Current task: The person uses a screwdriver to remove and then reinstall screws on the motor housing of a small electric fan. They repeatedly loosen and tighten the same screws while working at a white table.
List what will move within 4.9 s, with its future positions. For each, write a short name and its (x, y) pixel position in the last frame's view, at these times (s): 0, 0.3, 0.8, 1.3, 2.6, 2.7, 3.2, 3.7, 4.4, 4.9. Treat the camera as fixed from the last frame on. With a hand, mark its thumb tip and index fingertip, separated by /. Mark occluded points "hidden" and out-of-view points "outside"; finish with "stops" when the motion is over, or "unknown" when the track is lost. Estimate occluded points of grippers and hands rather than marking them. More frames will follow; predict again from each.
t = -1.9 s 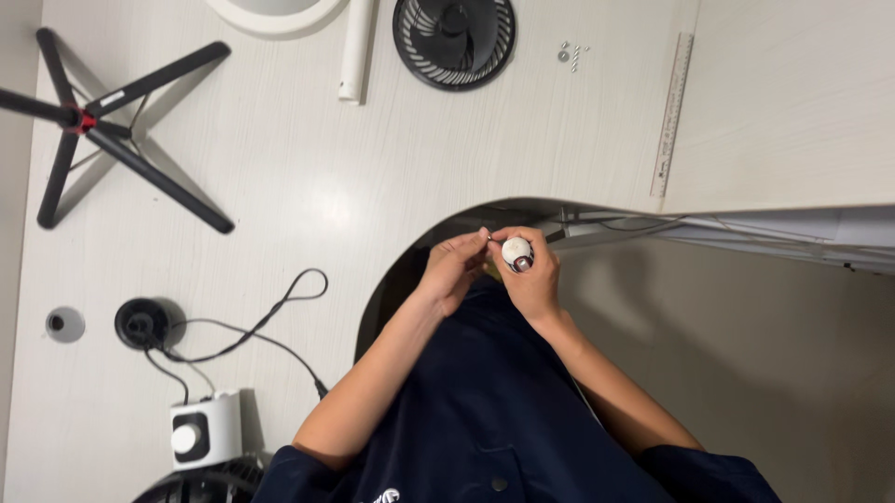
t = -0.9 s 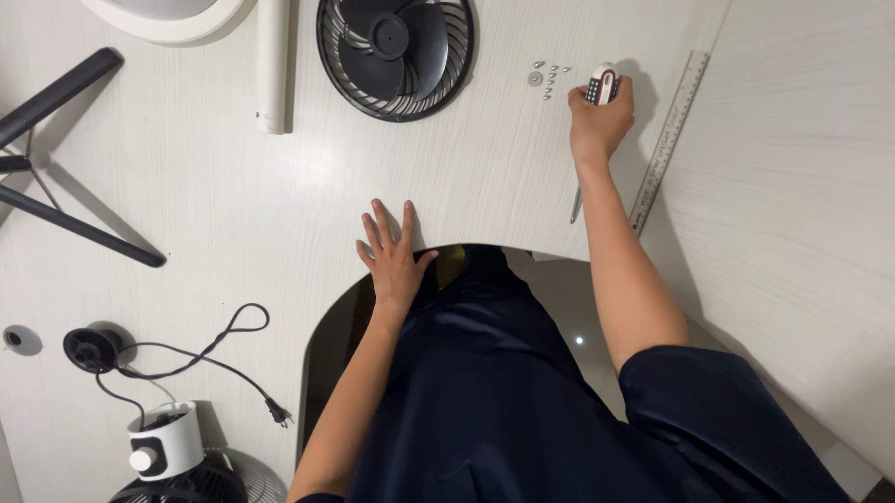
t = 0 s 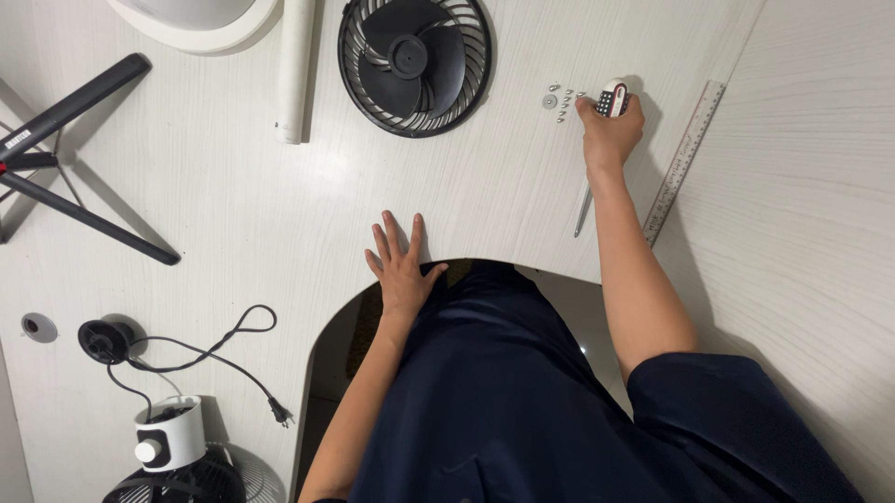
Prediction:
red and white flag-pattern screwdriver: (601, 137) (601, 139) (602, 137) (567, 184) outside outside outside outside outside outside
left hand: (447, 268)/(417, 216) (445, 269)/(417, 216) (446, 269)/(418, 216) (440, 265)/(416, 230) outside outside outside outside outside outside/(181, 488)
right hand: (581, 99)/(600, 109) (581, 103)/(600, 108) (583, 103)/(601, 105) (566, 125)/(579, 132) outside outside outside outside outside outside

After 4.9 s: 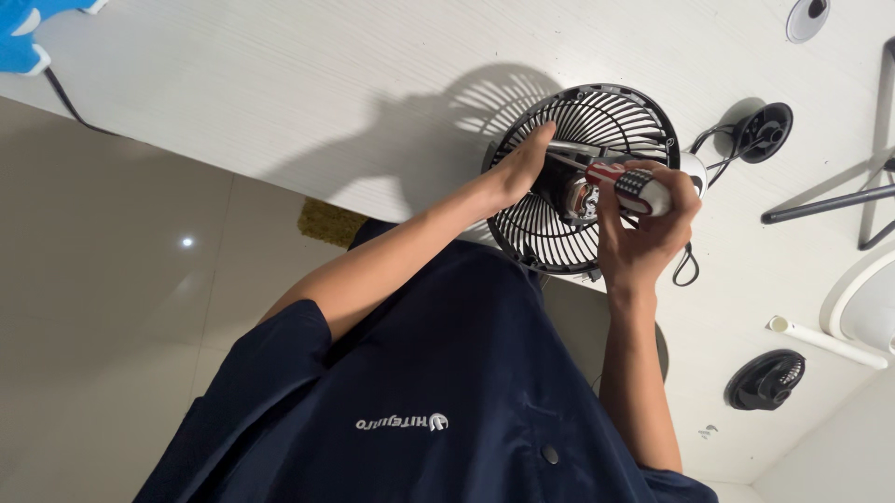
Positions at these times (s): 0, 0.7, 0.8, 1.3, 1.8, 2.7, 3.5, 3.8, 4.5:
red and white flag-pattern screwdriver: (610, 176) (603, 172) (598, 169) (600, 175) (593, 167) (591, 165) (582, 166) stops
left hand: (550, 126)/(548, 131) (551, 125)/(542, 122) (552, 127)/(542, 124) (551, 124)/(543, 122) (545, 122)/(549, 139) (572, 131)/(547, 133) (558, 126)/(543, 128) (565, 122)/(561, 167) (554, 111)/(578, 163)
right hand: (605, 183)/(658, 172) (598, 166)/(647, 150) (594, 169)/(642, 149) (589, 179)/(640, 158) (589, 173)/(629, 153) (601, 174)/(619, 135) (590, 170)/(610, 135) (579, 169)/(613, 142) (604, 172)/(629, 135)

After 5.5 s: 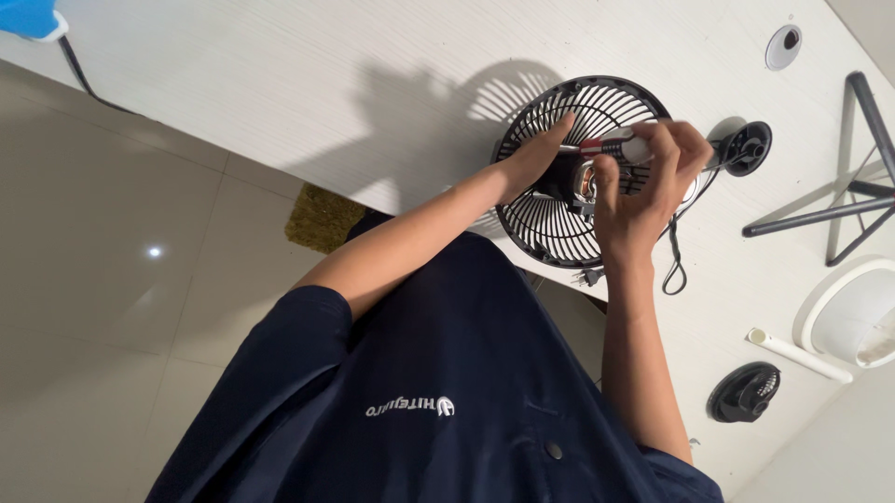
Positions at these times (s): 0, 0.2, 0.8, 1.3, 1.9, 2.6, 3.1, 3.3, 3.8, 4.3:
left hand: (568, 113)/(586, 165) (571, 114)/(572, 155) (570, 118)/(558, 148) (572, 119)/(555, 146) (568, 119)/(563, 159) (567, 120)/(564, 165) (565, 123)/(564, 170) (567, 124)/(565, 172) (566, 123)/(560, 159) (566, 128)/(558, 170)

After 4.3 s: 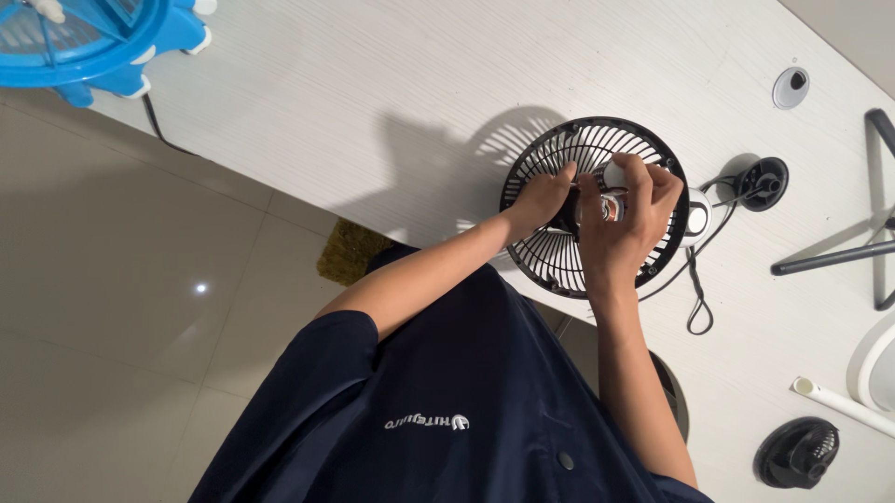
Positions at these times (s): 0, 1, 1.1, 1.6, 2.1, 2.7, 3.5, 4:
right hand: (591, 177)/(621, 156) (602, 189)/(610, 155) (603, 185)/(604, 157) (588, 181)/(606, 156) (595, 176)/(610, 146) (581, 181)/(591, 160) (591, 183)/(611, 149) (593, 183)/(608, 156)

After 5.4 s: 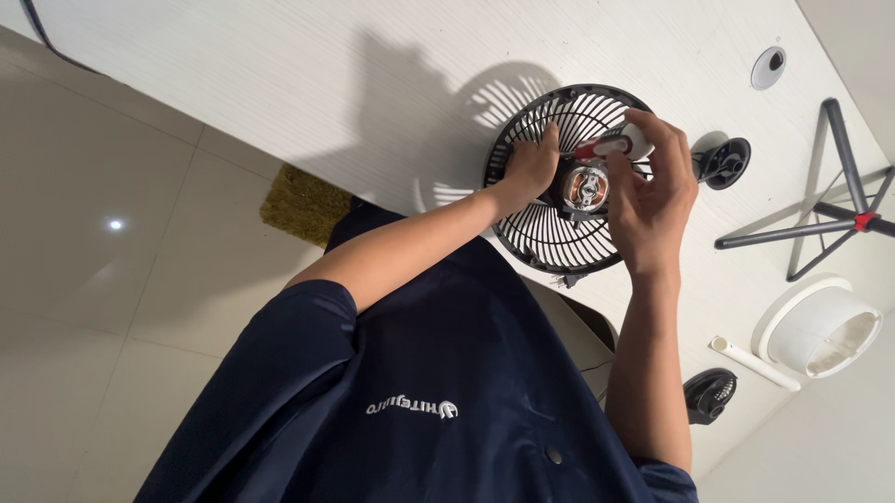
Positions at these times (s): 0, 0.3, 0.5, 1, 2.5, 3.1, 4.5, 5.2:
red and white flag-pattern screwdriver: (597, 147) (593, 156) (591, 153) (633, 149) (670, 480) (651, 482) (653, 470) (625, 471)
small silver screw: hidden hidden hidden hidden (681, 434) (678, 474) hidden hidden
left hand: (553, 123)/(530, 152) (553, 124)/(526, 150) (552, 128)/(523, 150) (563, 118)/(546, 169) (667, 411)/(663, 401) (649, 440)/(643, 434) (659, 439)/(651, 433) (632, 398)/(647, 385)
right hand: (614, 153)/(622, 116) (618, 171)/(611, 135) (598, 155)/(611, 131) (660, 151)/(680, 132) (682, 459)/(691, 460) (660, 464)/(669, 467) (660, 460)/(662, 460) (648, 464)/(644, 461)

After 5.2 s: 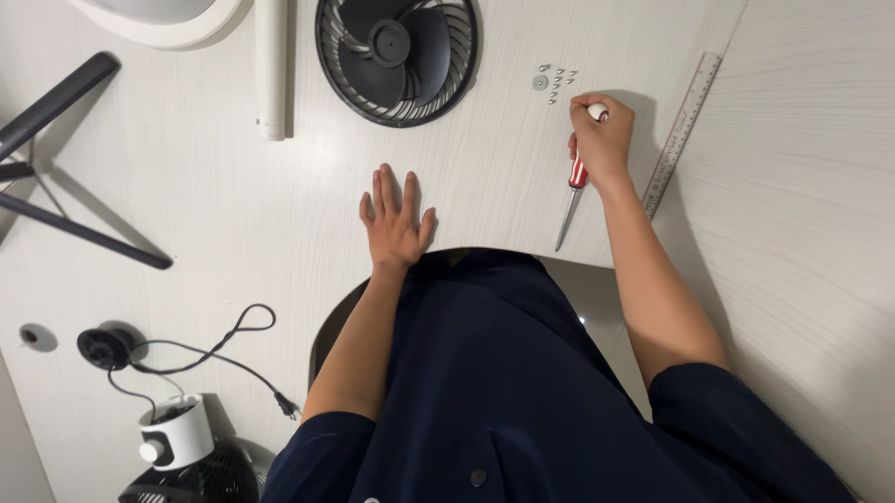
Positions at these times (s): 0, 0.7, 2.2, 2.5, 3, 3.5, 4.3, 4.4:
red and white flag-pattern screwdriver: (580, 170) (600, 171) (595, 155) (591, 157) (584, 169) (537, 255) outside outside
left hand: (429, 210)/(409, 174) (421, 212)/(409, 179) (419, 212)/(409, 181) (419, 211)/(409, 181) (419, 210)/(409, 180) (416, 233)/(414, 212) outside outside
right hand: (574, 104)/(571, 105) (592, 102)/(593, 104) (573, 95)/(578, 93) (567, 87)/(575, 93) (574, 97)/(580, 107) (551, 192)/(553, 194) outside outside

